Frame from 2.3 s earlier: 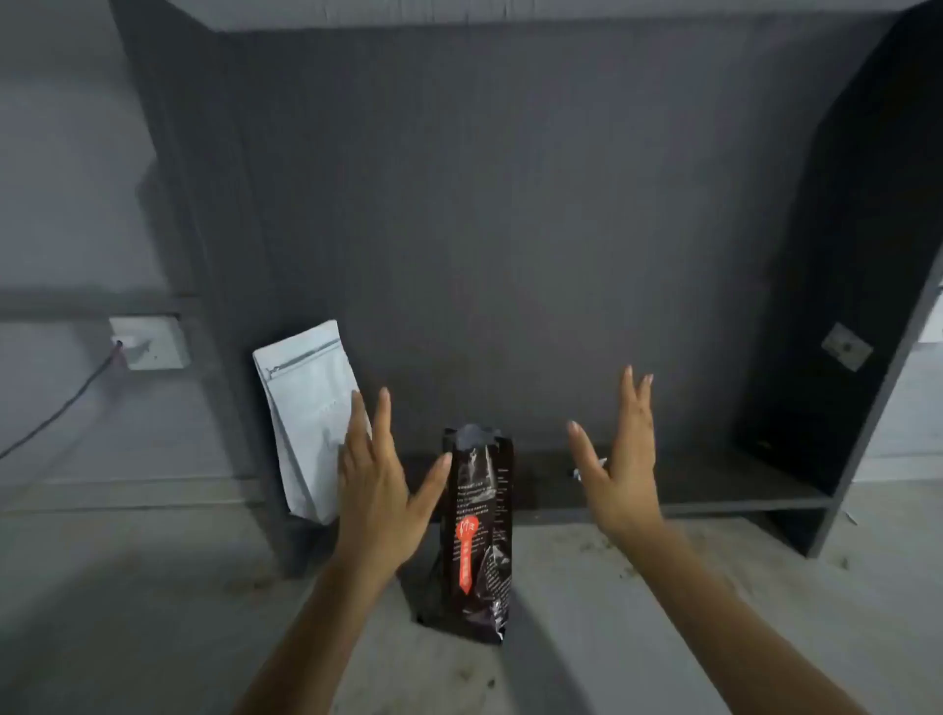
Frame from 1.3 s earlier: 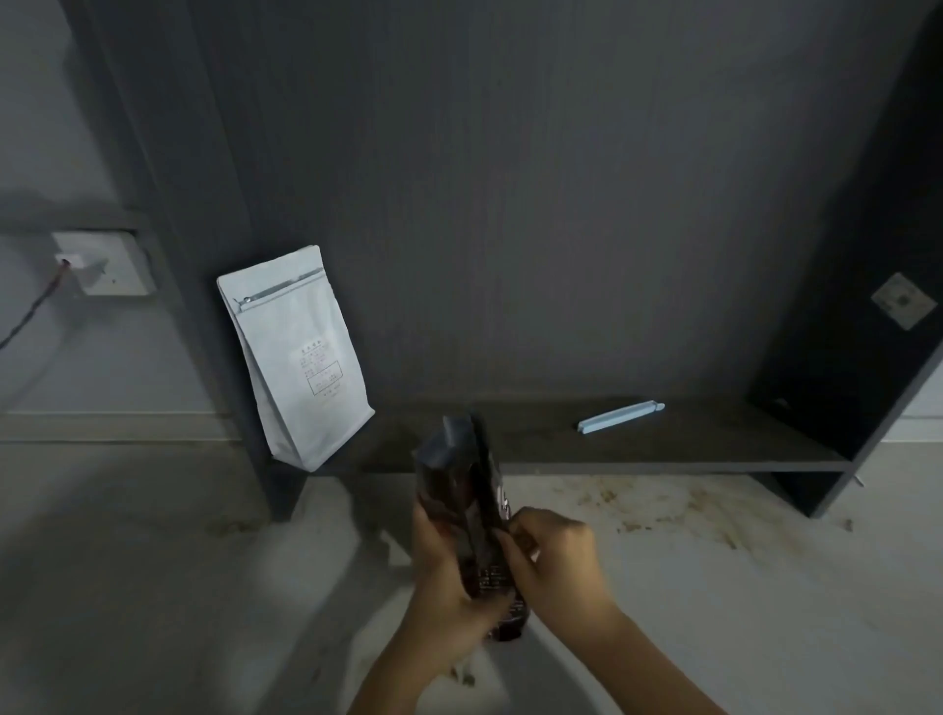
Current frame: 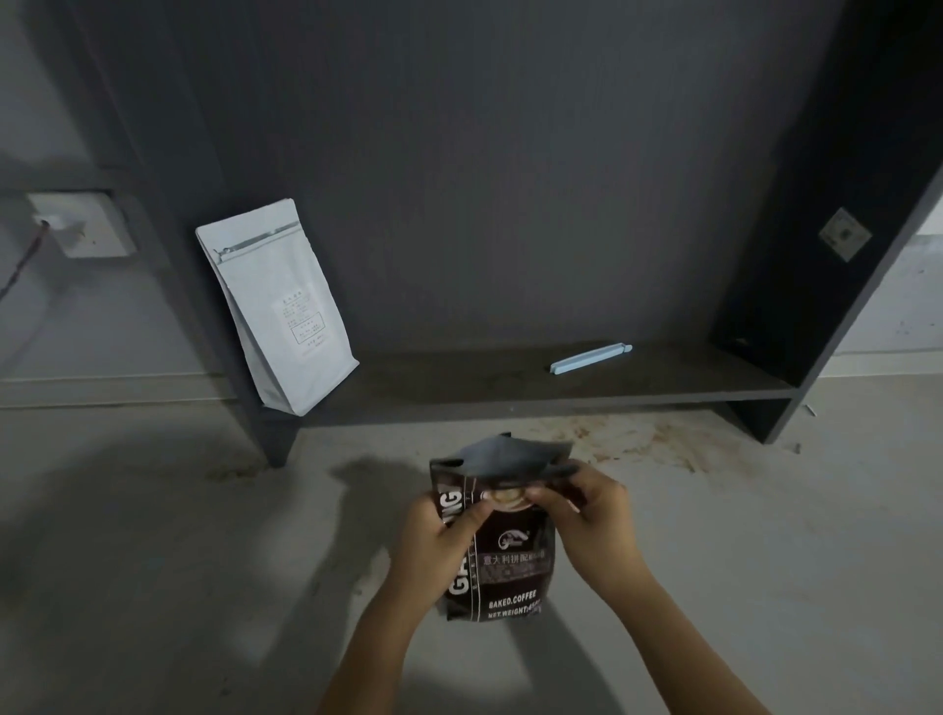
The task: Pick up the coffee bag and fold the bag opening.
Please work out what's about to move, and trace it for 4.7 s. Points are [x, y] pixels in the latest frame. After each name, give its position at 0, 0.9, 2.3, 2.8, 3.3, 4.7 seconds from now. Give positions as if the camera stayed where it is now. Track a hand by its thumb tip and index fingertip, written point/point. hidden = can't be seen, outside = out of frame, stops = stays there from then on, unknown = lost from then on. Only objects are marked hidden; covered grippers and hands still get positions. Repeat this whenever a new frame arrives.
dark brown coffee bag: [501, 531] [494, 533] [505, 544] [498, 556] [504, 550] [497, 557]
left hand: [497, 494]/[496, 490] [468, 497]/[471, 495] [502, 540]/[490, 514] [473, 551]/[491, 526] [470, 501]/[490, 522] [472, 482]/[471, 497]
right hand: [532, 487]/[532, 488] [521, 503]/[516, 491] [536, 500]/[535, 486] [467, 480]/[468, 483] [494, 473]/[495, 480] [508, 470]/[502, 484]

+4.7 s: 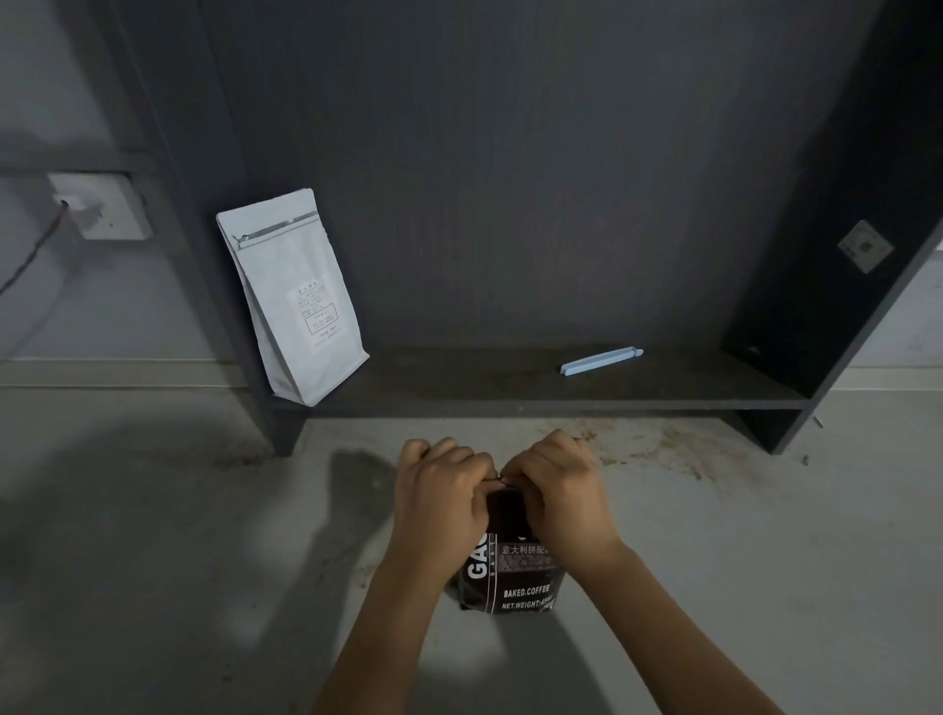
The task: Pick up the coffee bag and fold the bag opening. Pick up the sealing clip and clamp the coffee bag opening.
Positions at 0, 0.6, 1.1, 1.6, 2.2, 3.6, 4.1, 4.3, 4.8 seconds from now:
dark brown coffee bag: [508, 554] [513, 544] [522, 539] [518, 517] [518, 520] [518, 538] [518, 538] [515, 536] [514, 530]
light blue sealing clip: [601, 361] [601, 361] [601, 361] [606, 354] [570, 343] [540, 491] [543, 478] [543, 464] [553, 415]
left hand: [484, 479]/[482, 493] [483, 483]/[473, 503] [529, 489]/[521, 476] [519, 471]/[514, 468] [521, 472]/[516, 457] [493, 464]/[518, 504] [482, 461]/[511, 510] [478, 460]/[508, 500] [477, 461]/[513, 494]
right hand: [520, 468]/[513, 482] [558, 471]/[553, 471] [540, 417]/[546, 430] [586, 394]/[569, 344] [586, 358]/[580, 341] [553, 514]/[580, 497] [573, 466]/[592, 497] [572, 453]/[592, 476] [603, 421]/[600, 434]

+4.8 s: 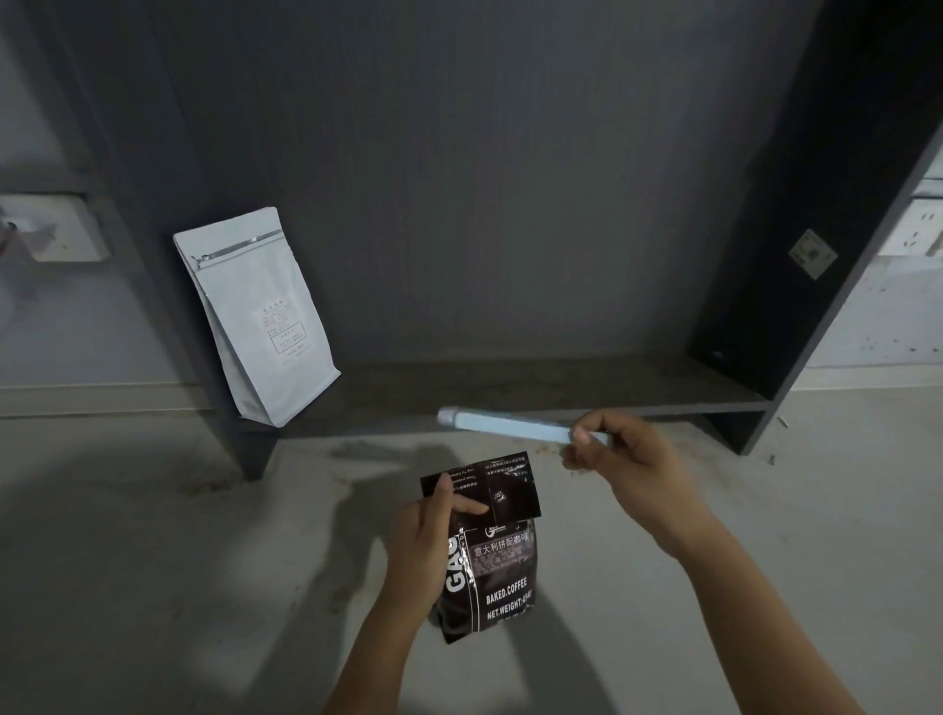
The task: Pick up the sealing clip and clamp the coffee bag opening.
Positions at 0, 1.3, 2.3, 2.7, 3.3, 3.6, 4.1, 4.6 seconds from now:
dark brown coffee bag: [486, 545] [499, 562] [501, 555] [500, 554] [496, 550] [494, 552] [490, 547] [424, 390]
light blue sealing clip: [519, 427] [484, 505] [501, 498] [498, 499] [495, 494] [491, 499] [477, 488] [402, 345]
left hand: [447, 477]/[485, 508] [511, 522]/[446, 466] [471, 497]/[469, 485] [460, 500]/[459, 498] [467, 497]/[466, 498] [469, 521]/[467, 504] [478, 606]/[472, 523] [428, 437]/[398, 381]
right hand: [569, 432]/[566, 445] [531, 492]/[528, 483] [547, 493]/[550, 494] [542, 491]/[547, 493] [537, 492]/[538, 481] [530, 516]/[520, 502] [503, 596]/[502, 519] [447, 424]/[453, 366]

